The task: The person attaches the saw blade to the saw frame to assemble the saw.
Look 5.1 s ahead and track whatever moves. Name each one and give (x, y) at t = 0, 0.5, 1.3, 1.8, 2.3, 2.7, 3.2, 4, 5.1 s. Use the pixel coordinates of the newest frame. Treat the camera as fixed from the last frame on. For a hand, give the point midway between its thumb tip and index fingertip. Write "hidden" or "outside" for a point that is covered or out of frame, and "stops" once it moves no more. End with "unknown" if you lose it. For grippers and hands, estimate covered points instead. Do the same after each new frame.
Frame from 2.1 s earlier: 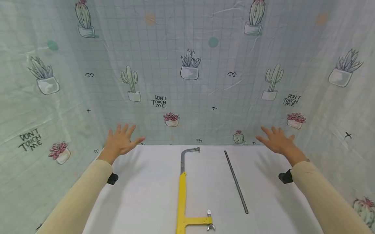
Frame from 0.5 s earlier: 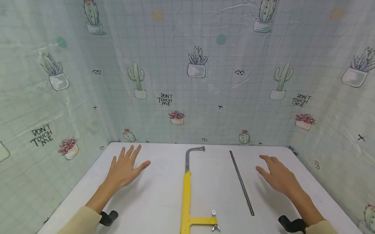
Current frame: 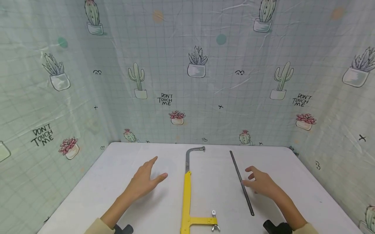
thin dark metal saw blade: (242, 183) (242, 183) (241, 182) (240, 181) (239, 181) (240, 180) (238, 176) (221, 172) (211, 177)
left hand: (160, 165) (178, 176) (184, 198) (194, 212) (195, 222) stops
right hand: (243, 177) (240, 183) (240, 184) (240, 183) (239, 182) (240, 181) (238, 177) (222, 180) (213, 184)

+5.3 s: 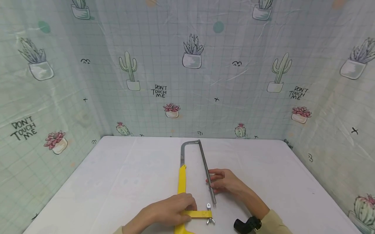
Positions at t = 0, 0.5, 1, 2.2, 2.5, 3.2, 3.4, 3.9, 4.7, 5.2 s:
right hand: (208, 179) (208, 180) (208, 183) (206, 189) (206, 191) (211, 227) (211, 227) (211, 224) (209, 224) (208, 223)

